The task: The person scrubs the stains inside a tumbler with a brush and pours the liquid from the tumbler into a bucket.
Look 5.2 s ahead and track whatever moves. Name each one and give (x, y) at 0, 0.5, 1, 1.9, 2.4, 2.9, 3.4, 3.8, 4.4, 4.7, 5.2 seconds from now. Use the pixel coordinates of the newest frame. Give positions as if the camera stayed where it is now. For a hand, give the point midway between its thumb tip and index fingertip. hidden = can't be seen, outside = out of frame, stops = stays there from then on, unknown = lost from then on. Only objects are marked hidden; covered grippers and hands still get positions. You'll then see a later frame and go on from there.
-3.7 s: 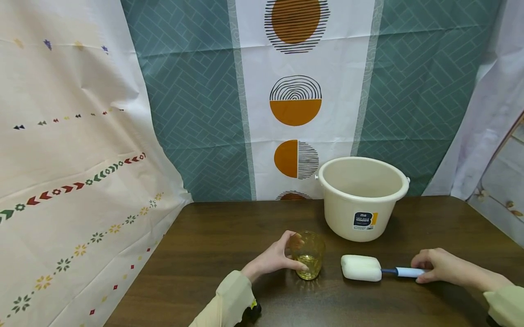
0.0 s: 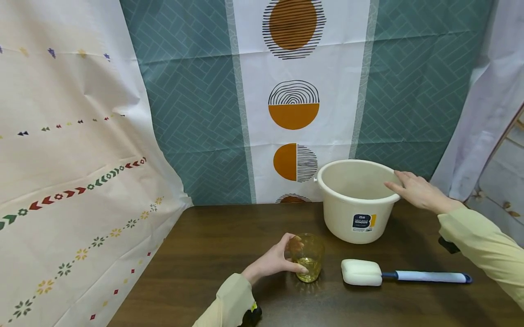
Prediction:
yellow glass tumbler: (305, 257) (306, 257) (307, 254) (300, 213) (303, 195) (307, 183) (310, 174) (311, 171) (312, 169) (314, 167) (318, 166)
left hand: (300, 254) (301, 254) (302, 250) (296, 208) (300, 190) (305, 178) (311, 170) (313, 168) (315, 166) (318, 164) (324, 164)

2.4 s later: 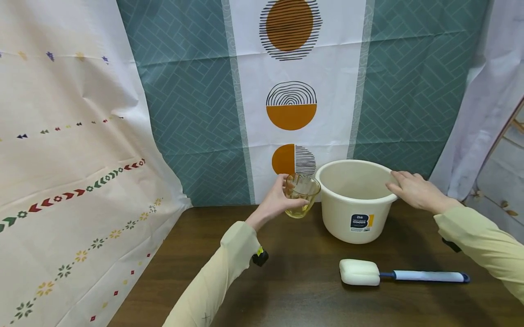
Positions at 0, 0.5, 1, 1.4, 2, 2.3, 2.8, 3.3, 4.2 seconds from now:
yellow glass tumbler: (300, 195) (304, 184) (307, 175) (308, 172) (310, 169) (312, 168) (316, 167) (319, 164) (328, 161)
left hand: (298, 190) (302, 178) (308, 170) (311, 168) (312, 166) (315, 165) (321, 164) (325, 162) (336, 158)

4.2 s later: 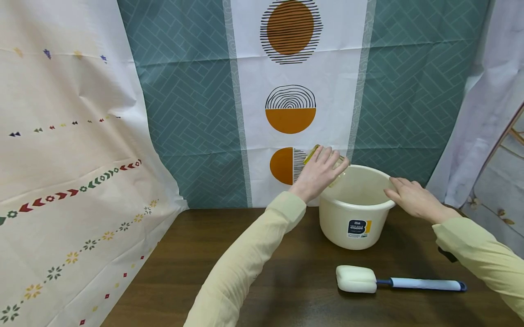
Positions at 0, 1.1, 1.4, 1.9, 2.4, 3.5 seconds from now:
yellow glass tumbler: (327, 165) (300, 170) (291, 179) (284, 203) (282, 238) (298, 275)
left hand: (335, 162) (298, 165) (287, 171) (281, 196) (279, 232) (294, 269)

